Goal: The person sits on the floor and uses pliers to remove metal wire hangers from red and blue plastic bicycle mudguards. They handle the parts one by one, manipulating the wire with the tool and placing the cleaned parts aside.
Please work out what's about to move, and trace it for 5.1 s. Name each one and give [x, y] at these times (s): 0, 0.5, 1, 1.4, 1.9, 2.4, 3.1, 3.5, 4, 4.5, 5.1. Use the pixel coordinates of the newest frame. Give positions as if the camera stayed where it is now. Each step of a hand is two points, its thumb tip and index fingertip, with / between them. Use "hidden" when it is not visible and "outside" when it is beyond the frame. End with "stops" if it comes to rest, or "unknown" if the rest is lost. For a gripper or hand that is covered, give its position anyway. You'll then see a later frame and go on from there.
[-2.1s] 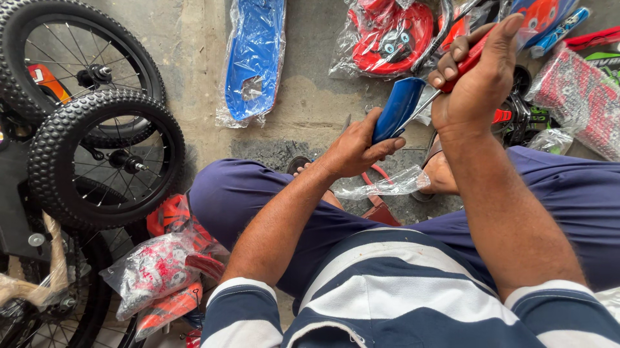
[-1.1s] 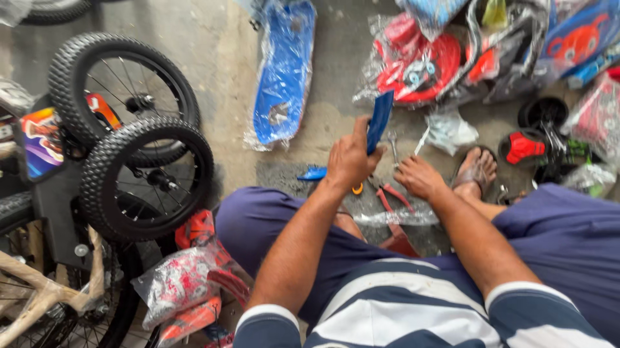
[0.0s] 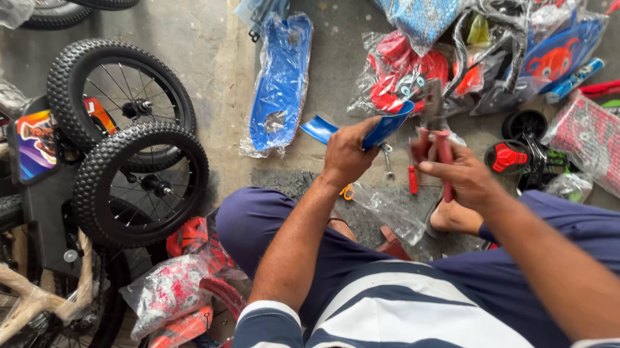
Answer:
blue plastic mudguard: [368, 135] [356, 135] [369, 140] [372, 144] [378, 170] [378, 170] [376, 168] [370, 167] [357, 132] [357, 139] [361, 138]
red-handled pliers: [434, 130] [420, 199] [415, 204] [437, 185] [430, 167] [429, 167] [433, 165] [407, 166] [391, 185] stops
clear plastic sleeve: [387, 211] [387, 211] [387, 211] [387, 211] [387, 211] [387, 211] [387, 211] [387, 211] [396, 226] [389, 148] [422, 156]
left hand: [379, 143]/[380, 115] [375, 139]/[390, 123] [386, 150]/[393, 127] [389, 154]/[385, 128] [396, 172]/[394, 129] [394, 174]/[393, 133] [392, 165]/[387, 131] [370, 134]/[382, 135] [340, 109]/[367, 122] [349, 115]/[372, 125] [335, 113]/[363, 112]
right hand: [427, 169]/[421, 148] [433, 218]/[422, 213] [420, 222]/[421, 229] [440, 206]/[439, 180] [434, 183]/[446, 163] [433, 182]/[443, 171] [431, 182]/[436, 159] [397, 175]/[412, 174] [376, 219]/[374, 204] [394, 156]/[399, 136] [365, 196]/[394, 146]

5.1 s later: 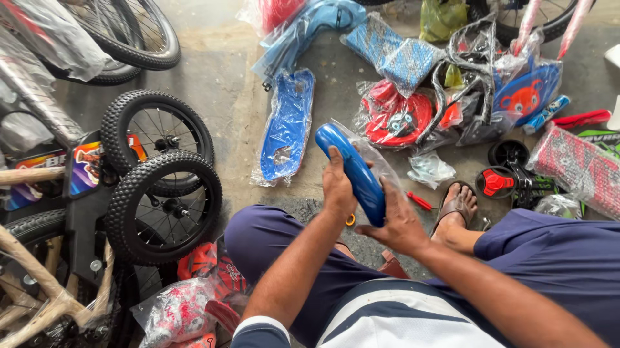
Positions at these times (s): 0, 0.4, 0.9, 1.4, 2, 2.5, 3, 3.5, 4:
blue plastic mudguard: [356, 174] [460, 136] [433, 144] [421, 149] [420, 182] [411, 225] [415, 208] [403, 212] [402, 207]
clear plastic sleeve: [373, 158] [377, 156] [482, 201] [449, 196] [370, 187] [354, 158] [329, 172] [308, 177] [308, 165]
left hand: [333, 153]/[358, 152] [373, 178]/[366, 157] [404, 227]/[409, 208] [394, 199]/[386, 188] [357, 192]/[365, 181] [366, 198]/[378, 172] [373, 184]/[372, 177] [368, 182]/[369, 174] [372, 185]/[367, 180]
right hand: [363, 226]/[386, 180] [435, 189]/[445, 164] [428, 198]/[447, 179] [416, 203]/[434, 184] [434, 234]/[455, 188] [451, 255]/[443, 222] [440, 243]/[445, 212] [419, 243]/[428, 213] [420, 235]/[427, 209]

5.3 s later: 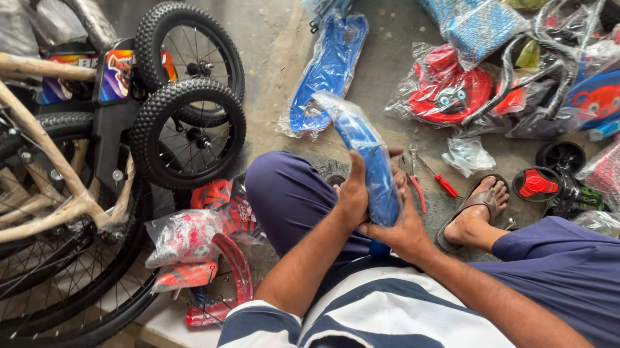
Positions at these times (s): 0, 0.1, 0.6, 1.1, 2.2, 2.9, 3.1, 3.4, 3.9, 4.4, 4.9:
blue plastic mudguard: [373, 164] [364, 170] [370, 189] [371, 191] [368, 195] [376, 191] [369, 193] [375, 196] [380, 197] [374, 195] [366, 194]
clear plastic sleeve: [356, 130] [354, 147] [369, 178] [371, 186] [369, 193] [376, 188] [369, 190] [375, 193] [380, 196] [374, 193] [366, 192]
left hand: [348, 154]/[398, 151] [336, 160]/[392, 160] [354, 204]/[374, 221] [348, 147]/[367, 156] [346, 191]/[370, 198] [390, 193]/[379, 175] [381, 190]/[376, 174] [384, 197]/[383, 180] [392, 207]/[394, 183] [387, 223]/[384, 184] [376, 171]/[379, 168]
right hand: [362, 228]/[395, 178] [362, 238]/[396, 177] [360, 221]/[375, 176] [388, 188]/[388, 170] [390, 172]/[382, 158] [358, 234]/[368, 201] [378, 244]/[384, 228] [401, 190]/[409, 140] [381, 188]/[394, 123] [390, 184]/[396, 146] [374, 212]/[376, 173]

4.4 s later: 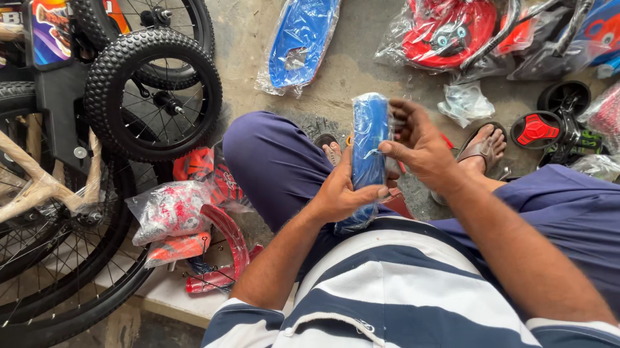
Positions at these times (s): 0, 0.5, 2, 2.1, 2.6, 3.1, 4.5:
blue plastic mudguard: [368, 159] [359, 159] [367, 82] [377, 70] [391, 75] [418, 64] [397, 119]
clear plastic sleeve: [368, 158] [359, 156] [366, 72] [377, 61] [395, 65] [426, 52] [404, 112]
small plastic bag of fasteners: [466, 103] [466, 103] [466, 103] [466, 103] [466, 103] [466, 103] [475, 117]
left hand: [384, 190]/[379, 146] [369, 133]/[372, 129] [348, 52]/[335, 37] [372, 63]/[356, 43] [391, 97]/[391, 69] [405, 115]/[409, 88] [378, 157]/[379, 140]
right hand: [385, 146]/[391, 101] [369, 178]/[369, 134] [385, 155]/[385, 149] [392, 149]/[390, 140] [392, 150]/[388, 130] [412, 135]/[411, 109] [455, 133]/[479, 118]

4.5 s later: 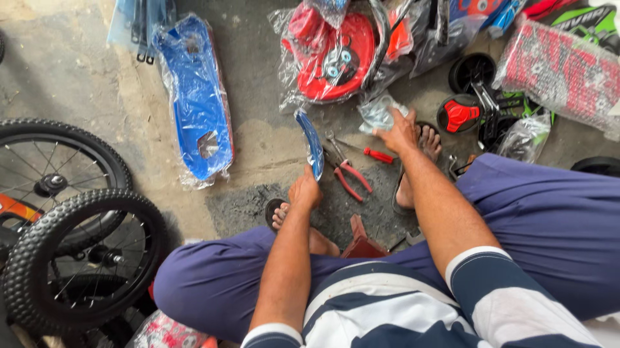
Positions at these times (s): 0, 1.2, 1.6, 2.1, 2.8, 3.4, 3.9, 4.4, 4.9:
blue plastic mudguard: [313, 147] [301, 155] [297, 158] [284, 177] stops
clear plastic sleeve: [312, 144] [301, 154] [297, 156] [285, 170] stops
small plastic bag of fasteners: [382, 114] [332, 133] stops
small metal bolt with nut: hidden hidden [353, 125] [320, 155] [308, 185] stops
left hand: [314, 190]/[308, 172] [310, 172]/[296, 152] [308, 162]/[294, 142] [325, 164]/[317, 149] [307, 193]/[305, 185] [310, 189]/[307, 181] stops
right hand: [374, 132]/[389, 108] [358, 112]/[363, 105] [347, 129]/[352, 125] [323, 149]/[319, 144] [314, 188]/[312, 179] [315, 183]/[315, 176] [318, 180]/[319, 178] [320, 176]/[322, 175] [319, 183]/[315, 177]

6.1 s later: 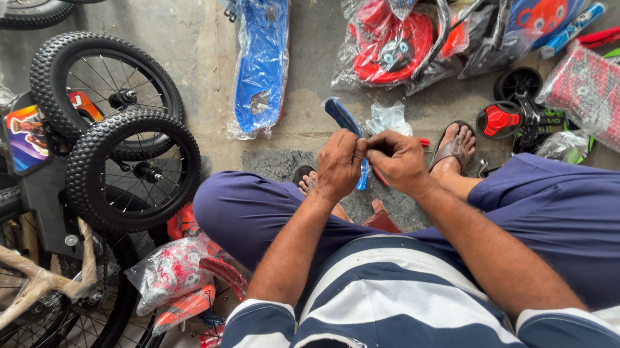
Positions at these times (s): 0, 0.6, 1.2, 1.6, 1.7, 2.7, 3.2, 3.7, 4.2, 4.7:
blue plastic mudguard: [353, 130] [353, 130] [353, 130] [353, 130] [361, 130] [347, 120] [326, 149] [349, 174] [352, 176] [343, 160]
clear plastic sleeve: [351, 128] [351, 128] [351, 128] [351, 128] [359, 128] [347, 117] [333, 149] [353, 177] [356, 181] [347, 164]
small metal bolt with nut: [365, 147] [366, 142] [402, 126] hidden hidden hidden hidden hidden hidden [366, 155]
left hand: [366, 140]/[357, 146] [360, 136]/[365, 148] [403, 114]/[404, 131] [372, 125]/[368, 140] [374, 138]/[360, 145] [350, 141]/[345, 139] [329, 144]/[331, 127] [352, 150]/[359, 141] [360, 159]/[367, 146] [352, 150]/[358, 143]
right hand: [369, 152]/[366, 147] [376, 147]/[371, 138] [412, 137]/[411, 118] [390, 135]/[395, 129] [393, 144]/[399, 138] [354, 153]/[348, 126] [348, 163]/[342, 151] [379, 125]/[371, 136] [385, 121]/[377, 135] [372, 162]/[369, 154]

